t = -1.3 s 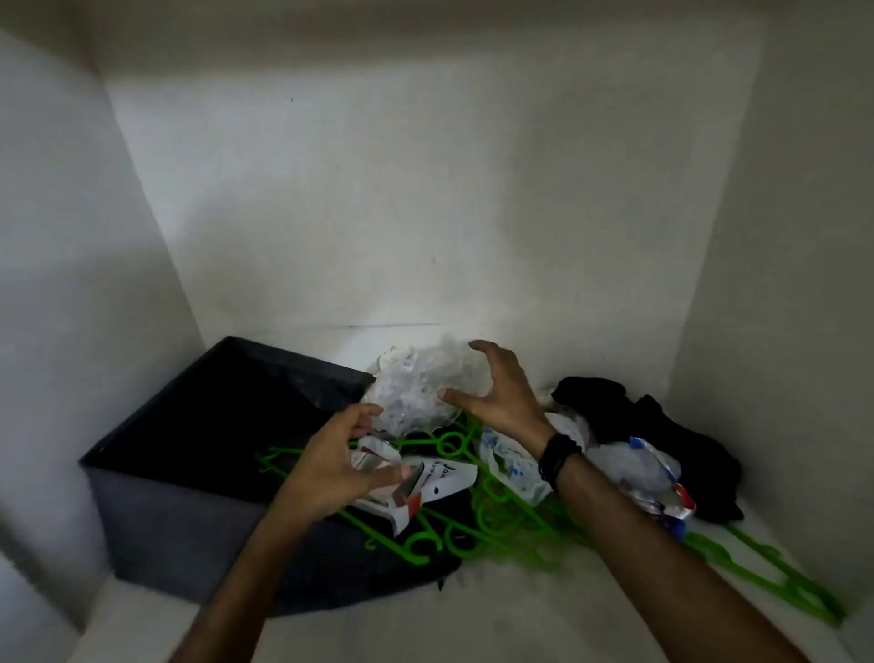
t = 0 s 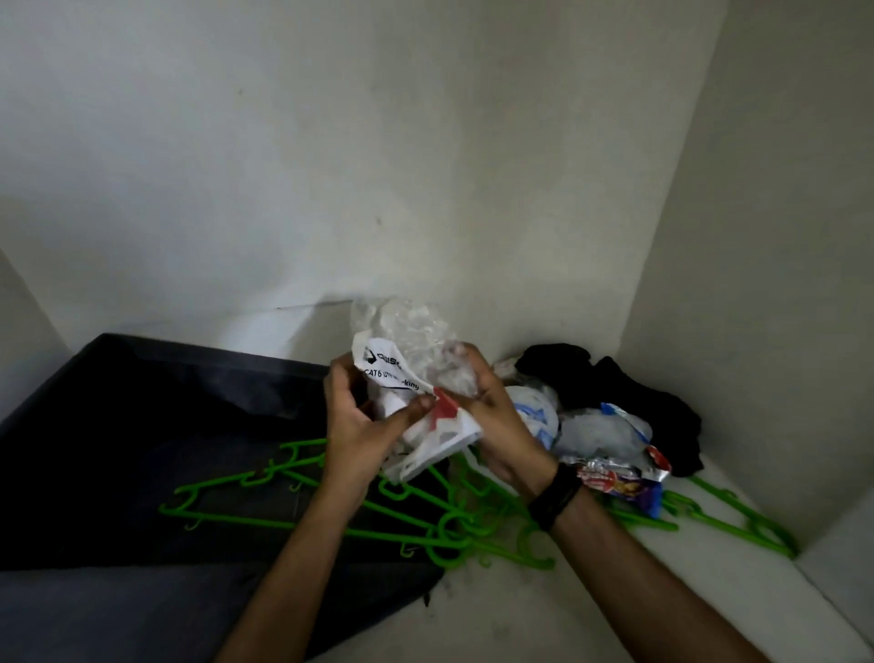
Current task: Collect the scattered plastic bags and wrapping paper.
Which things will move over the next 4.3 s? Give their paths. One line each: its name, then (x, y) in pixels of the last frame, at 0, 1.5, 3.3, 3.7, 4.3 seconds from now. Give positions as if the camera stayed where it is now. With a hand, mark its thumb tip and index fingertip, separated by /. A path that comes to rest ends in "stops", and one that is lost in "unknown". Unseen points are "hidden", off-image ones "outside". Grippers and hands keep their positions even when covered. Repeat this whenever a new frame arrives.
bundle of clear plastic bags and white printed paper: (410, 383) (462, 363) hidden (409, 383) (464, 421)
white plastic bag with blue print: (530, 417) (551, 390) (512, 440) (508, 452) (597, 444)
black plastic bag: (628, 396) (628, 396) hidden (466, 380) hidden
blue and red foil wrapper: (621, 478) (621, 478) (649, 436) (537, 421) (604, 400)
left hand: (432, 404)/(381, 353) (474, 387)/(420, 336) unknown
right hand: (427, 394)/(434, 358) (554, 398)/(554, 373) (619, 422)/(626, 372) (506, 469)/(509, 383) (586, 432)/(593, 414)

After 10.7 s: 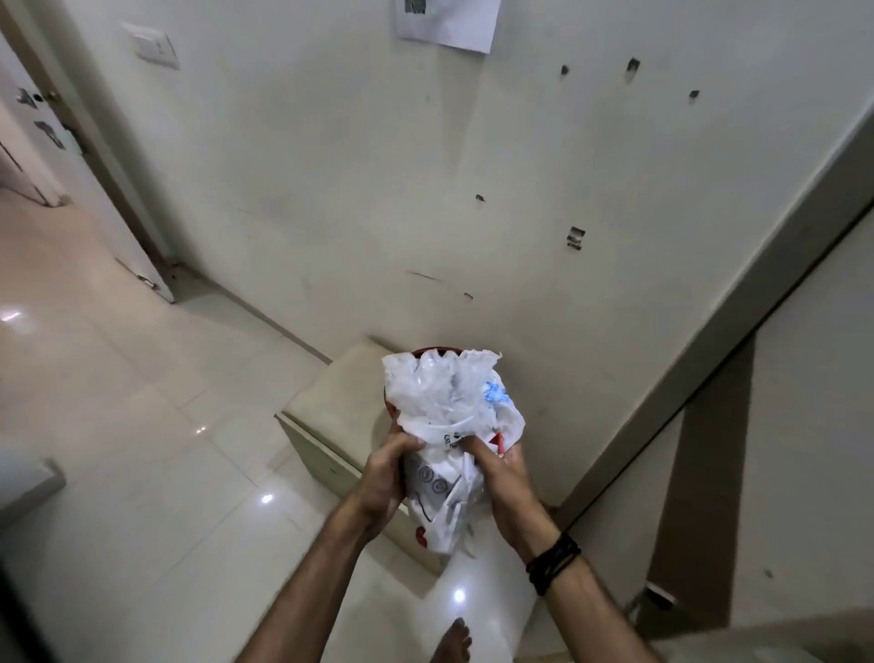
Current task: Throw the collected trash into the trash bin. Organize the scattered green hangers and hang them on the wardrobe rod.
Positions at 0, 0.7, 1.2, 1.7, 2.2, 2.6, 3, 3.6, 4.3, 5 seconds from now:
bundle of clear plastic bags and white printed paper: (444, 424) (436, 377) (444, 407) (442, 413) (443, 412) (443, 412) (443, 412) hidden hidden hidden
white plastic bag with blue print: (496, 398) (464, 359) (465, 407) hidden hidden hidden hidden hidden hidden hidden
left hand: (427, 442)/(440, 418) (436, 358)/(437, 356) (435, 408)/(443, 386) (424, 416)/(443, 398) (439, 378)/(451, 353) (465, 398)/(482, 371) (548, 570)/(579, 520) outside outside outside
right hand: (456, 437)/(465, 411) (446, 371)/(460, 371) (439, 418)/(456, 416) (453, 419)/(469, 413) (447, 381)/(467, 369) (478, 413)/(507, 401) (568, 631)/(615, 615) outside outside outside

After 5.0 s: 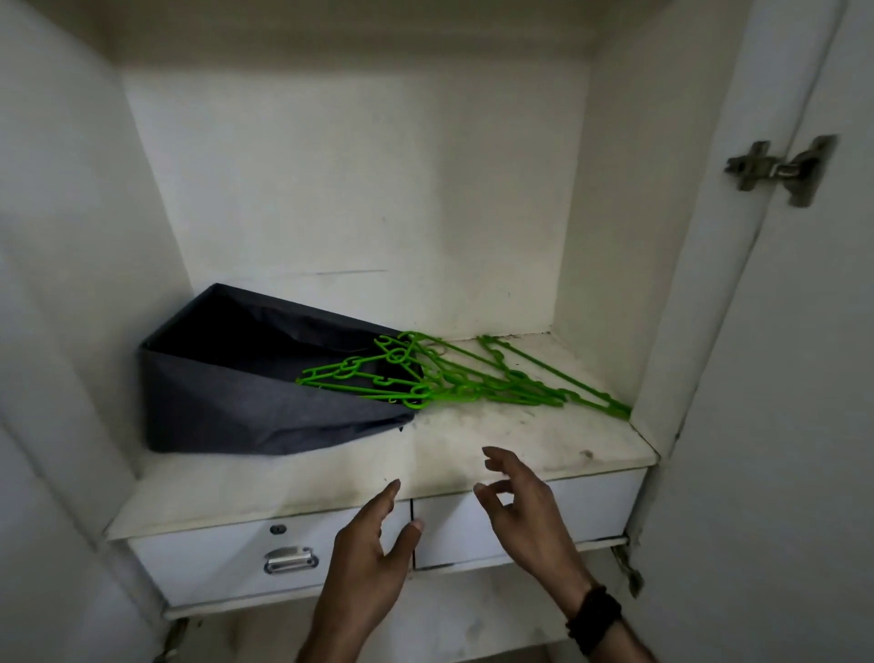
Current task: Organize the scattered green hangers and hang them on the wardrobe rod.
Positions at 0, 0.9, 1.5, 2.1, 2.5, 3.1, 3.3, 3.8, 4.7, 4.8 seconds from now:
green plastic hanger: (362, 375) (375, 347) (349, 344) (352, 346) (350, 338) (442, 296) (465, 297) (531, 239) (532, 248) (517, 251)
green plastic hanger: hidden (367, 327) (367, 327) (349, 333) (394, 309) (458, 253) (480, 248) (546, 162) (581, 177) (574, 179)
left hand: (414, 521)/(395, 477) (414, 373)/(411, 364) (367, 339)/(371, 340) (362, 353)/(369, 349) (364, 334)/(370, 333) (460, 304)/(472, 302) (481, 307)/(479, 287) (531, 223)/(543, 246) (576, 252)/(559, 224) (571, 249)/(556, 226)
right hand: (478, 486)/(483, 448) (439, 382)/(436, 363) (413, 352)/(416, 338) (393, 349)/(389, 355) (430, 339)/(419, 344) (475, 317)/(466, 299) (495, 317)/(490, 296) (546, 267)/(548, 236) (566, 264)/(571, 244) (576, 266)/(571, 240)

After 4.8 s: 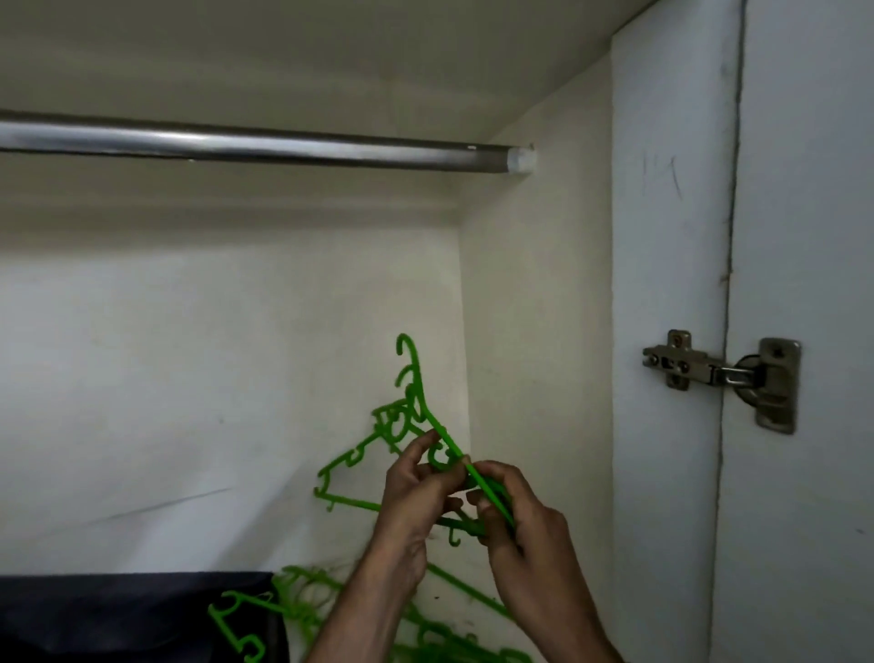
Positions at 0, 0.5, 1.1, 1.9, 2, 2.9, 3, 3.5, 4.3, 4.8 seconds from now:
green plastic hanger: (396, 472) (360, 526) (363, 546) (351, 566) (370, 559) (399, 377) (422, 342) (488, 255) (519, 250) (530, 268)
green plastic hanger: (437, 437) (412, 503) (448, 502) (453, 483) (453, 514) (498, 319) (510, 278) (532, 246) (548, 258) (540, 268)
left hand: (469, 464)/(444, 428) (477, 516)/(435, 485) (415, 537)/(422, 541) (385, 573)/(397, 579) (391, 583)/(406, 587) (409, 347)/(422, 349) (429, 309)/(442, 314) (504, 219)/(524, 218) (538, 215)/(548, 224) (483, 357)/(462, 346)
right hand: (480, 503)/(464, 470) (495, 514)/(483, 488) (522, 511)/(515, 506) (505, 480)/(500, 478) (502, 488)/(499, 493) (574, 346)/(577, 317) (583, 312)/(586, 281) (594, 252)/(570, 225) (611, 270)/(593, 237) (557, 401)/(555, 386)

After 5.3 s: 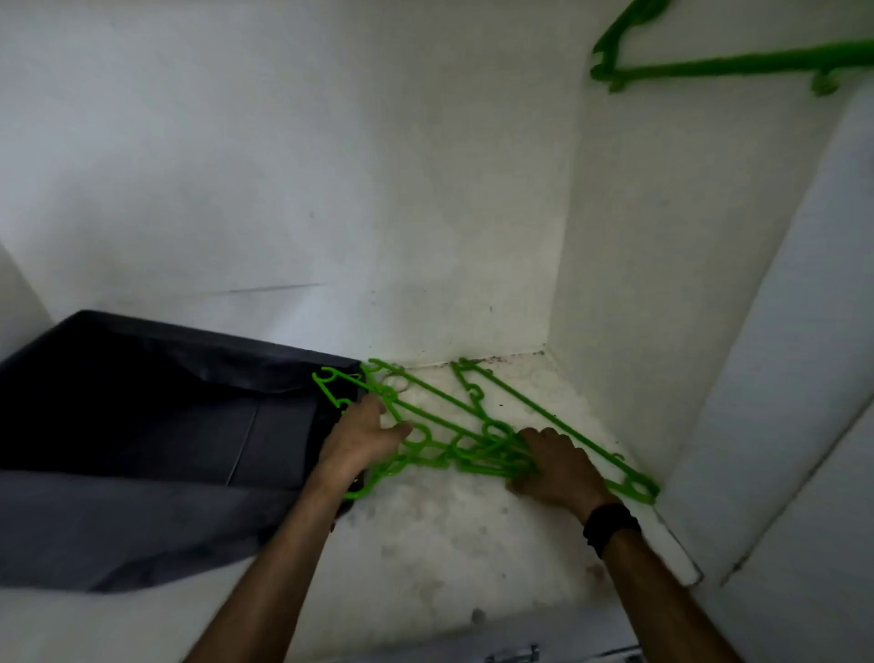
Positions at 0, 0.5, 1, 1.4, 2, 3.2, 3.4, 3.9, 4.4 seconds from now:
green plastic hanger: (451, 417) (451, 417) (429, 385) (441, 365) (475, 300) (628, 54) (634, 29) (648, 45) (644, 43)
green plastic hanger: (546, 435) (537, 442) (495, 422) (511, 438) (567, 360) (669, 63) (671, 61) (685, 55) (658, 46)
left hand: (414, 434)/(388, 429) (407, 452)/(401, 439) (417, 373)/(377, 344) (474, 367)/(484, 371) (485, 270)/(503, 287) outside outside outside (736, 27)/(709, 54)
right hand: (505, 477)/(519, 434) (505, 437)/(505, 432) (497, 425)/(486, 401) (477, 429)/(463, 374) (555, 317)/(544, 259) outside outside outside outside

